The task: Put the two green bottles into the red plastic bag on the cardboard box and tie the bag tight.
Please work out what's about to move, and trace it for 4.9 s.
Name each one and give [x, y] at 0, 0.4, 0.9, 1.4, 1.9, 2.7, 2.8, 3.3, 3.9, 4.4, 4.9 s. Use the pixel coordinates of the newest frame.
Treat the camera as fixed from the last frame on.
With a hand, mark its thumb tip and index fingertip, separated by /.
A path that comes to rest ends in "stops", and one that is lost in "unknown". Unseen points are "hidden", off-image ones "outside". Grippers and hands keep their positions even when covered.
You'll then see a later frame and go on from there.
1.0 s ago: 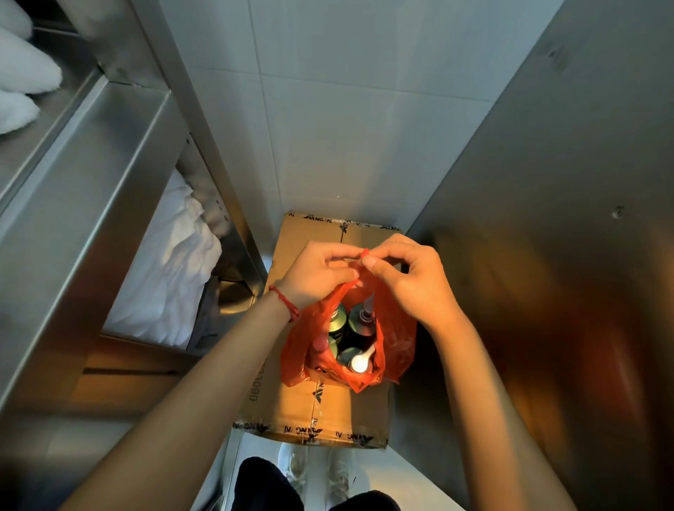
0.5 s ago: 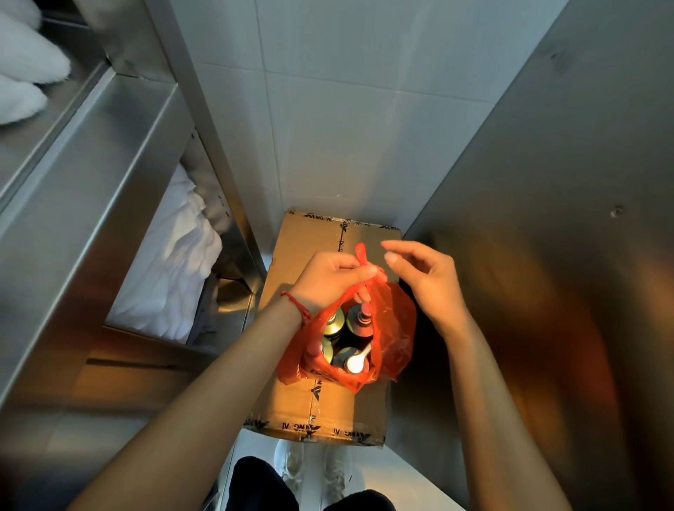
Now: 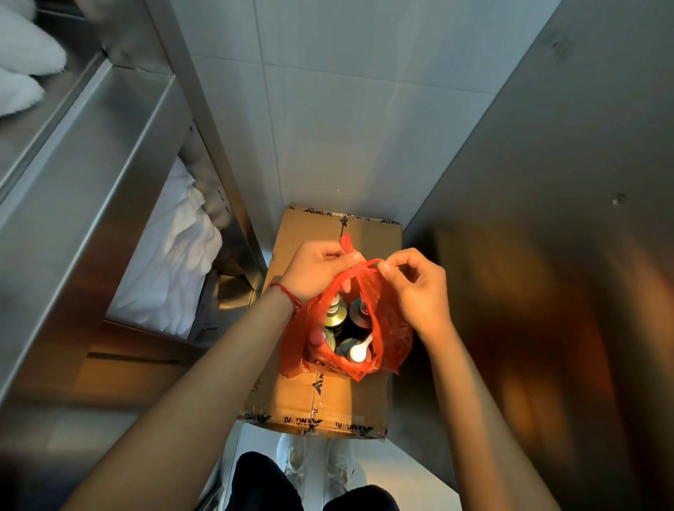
red plastic bag with bottles: [348, 322] [340, 325] [341, 329] [345, 330] [348, 323] [349, 325] [351, 323] [351, 329] [342, 345] [357, 504] outside
left hand: [358, 254]/[360, 267] [345, 259]/[353, 262] [349, 267]/[351, 260] [349, 263]/[350, 255] [311, 275]/[316, 286] [358, 267]/[362, 261] [361, 267]/[365, 270] [364, 265]/[374, 267] [325, 273]/[331, 264] [287, 486]/[270, 445] outside
right hand: [377, 266]/[381, 268] [347, 284]/[352, 287] [344, 285]/[354, 303] [349, 274]/[347, 280] [387, 279]/[382, 278] [367, 266]/[368, 267] [372, 263]/[370, 263] [358, 286]/[351, 268] [350, 293]/[345, 302] [347, 427]/[345, 436] outside

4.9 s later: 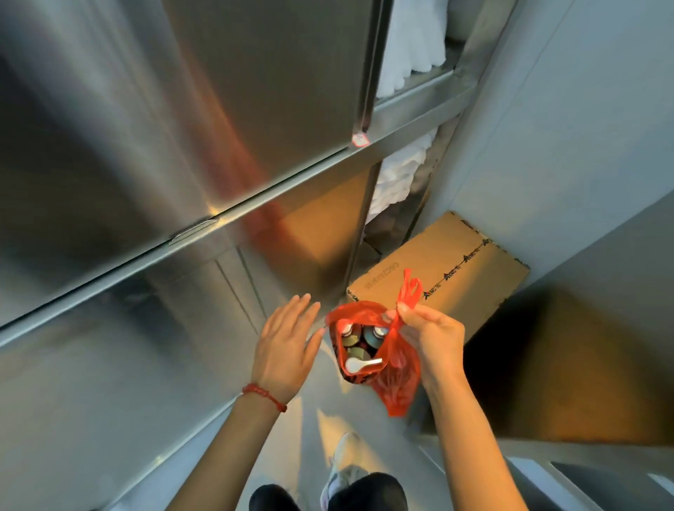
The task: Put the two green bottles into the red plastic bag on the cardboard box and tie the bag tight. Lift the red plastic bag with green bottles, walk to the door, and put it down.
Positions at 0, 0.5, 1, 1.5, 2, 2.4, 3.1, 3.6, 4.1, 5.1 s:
red plastic bag with bottles: [374, 350] [248, 465] outside outside hidden hidden hidden hidden outside outside
left hand: [318, 335]/[314, 313] [173, 470]/[172, 444] outside unknown
right hand: [393, 305]/[390, 307] [259, 390]/[257, 395] outside outside unknown

